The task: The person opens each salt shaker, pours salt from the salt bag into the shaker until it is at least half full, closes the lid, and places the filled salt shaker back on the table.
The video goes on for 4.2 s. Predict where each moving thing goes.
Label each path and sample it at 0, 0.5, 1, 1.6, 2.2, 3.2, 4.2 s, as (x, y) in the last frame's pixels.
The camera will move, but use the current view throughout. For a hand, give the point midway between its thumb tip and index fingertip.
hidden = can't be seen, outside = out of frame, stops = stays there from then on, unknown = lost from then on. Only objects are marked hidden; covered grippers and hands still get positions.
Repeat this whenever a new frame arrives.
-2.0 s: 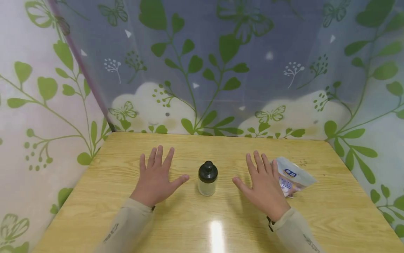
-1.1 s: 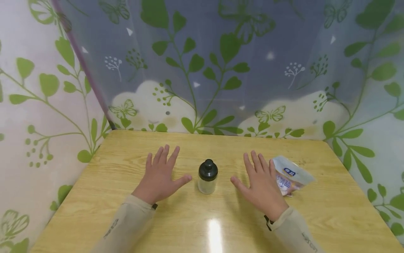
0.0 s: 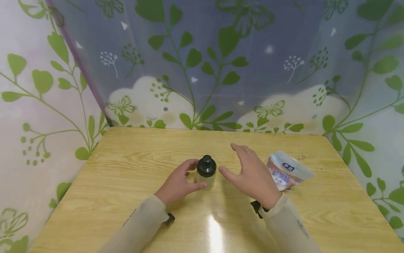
clear glass salt shaker jar: (206, 181) (207, 183) (211, 191) hidden hidden hidden hidden
black shaker lid: (206, 166) (207, 168) (212, 176) (216, 182) stops
left hand: (204, 170) (205, 172) (212, 179) (215, 183) (216, 185) stops
right hand: (224, 154) (220, 159) (216, 172) (213, 182) (212, 183) (210, 181) (209, 174)

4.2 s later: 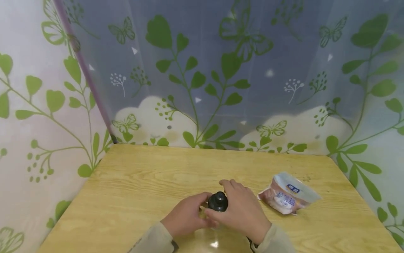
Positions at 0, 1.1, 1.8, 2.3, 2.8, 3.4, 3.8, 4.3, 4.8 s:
black shaker lid: (218, 202) (218, 203) (219, 201) (219, 200) (219, 201) (219, 200) (220, 199) (221, 198) (224, 194)
right hand: (212, 192) (215, 191) (214, 188) (215, 194) (215, 190) (216, 193) (216, 190) (218, 188) (220, 185)

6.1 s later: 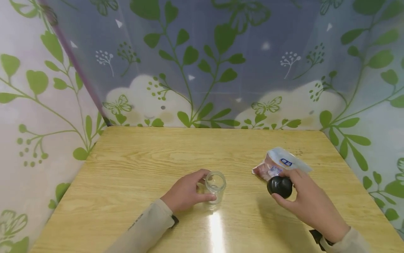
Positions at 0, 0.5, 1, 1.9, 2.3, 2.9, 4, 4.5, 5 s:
black shaker lid: (280, 186) (277, 197) (270, 198) stops
right hand: (270, 182) (269, 193) (263, 190) (261, 182) (247, 176) (266, 155) (291, 163) (288, 162) (286, 162)

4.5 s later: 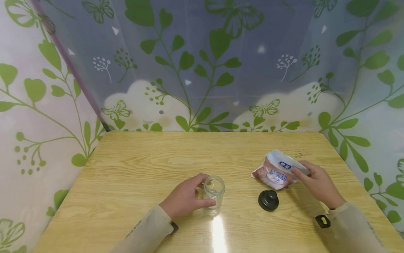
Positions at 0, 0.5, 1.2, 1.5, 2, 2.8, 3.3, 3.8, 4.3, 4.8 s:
white and pink salt bag: (279, 170) (277, 170) (276, 170) (277, 170) (278, 166) (271, 168) (267, 170) (265, 175) (260, 178) (257, 177)
left hand: (214, 188) (214, 187) (215, 188) (215, 188) (214, 187) (215, 185) (215, 182) (219, 167) (237, 157) (241, 164)
right hand: (287, 165) (285, 164) (285, 162) (285, 159) (285, 155) (279, 154) (275, 156) (271, 160) (262, 166) (258, 169)

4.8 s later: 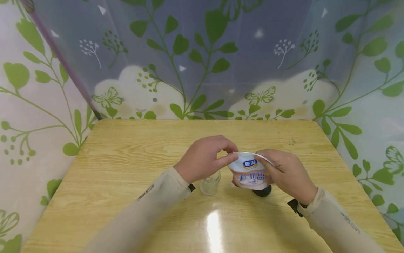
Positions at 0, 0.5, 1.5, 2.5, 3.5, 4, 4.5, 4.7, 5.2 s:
white and pink salt bag: (251, 171) (248, 169) (257, 167) (235, 167) (230, 166) stops
left hand: (236, 154) (240, 156) (248, 151) (214, 152) (206, 155) (204, 155) stops
right hand: (252, 159) (253, 157) (251, 174) (241, 175) (237, 172) (236, 170) stops

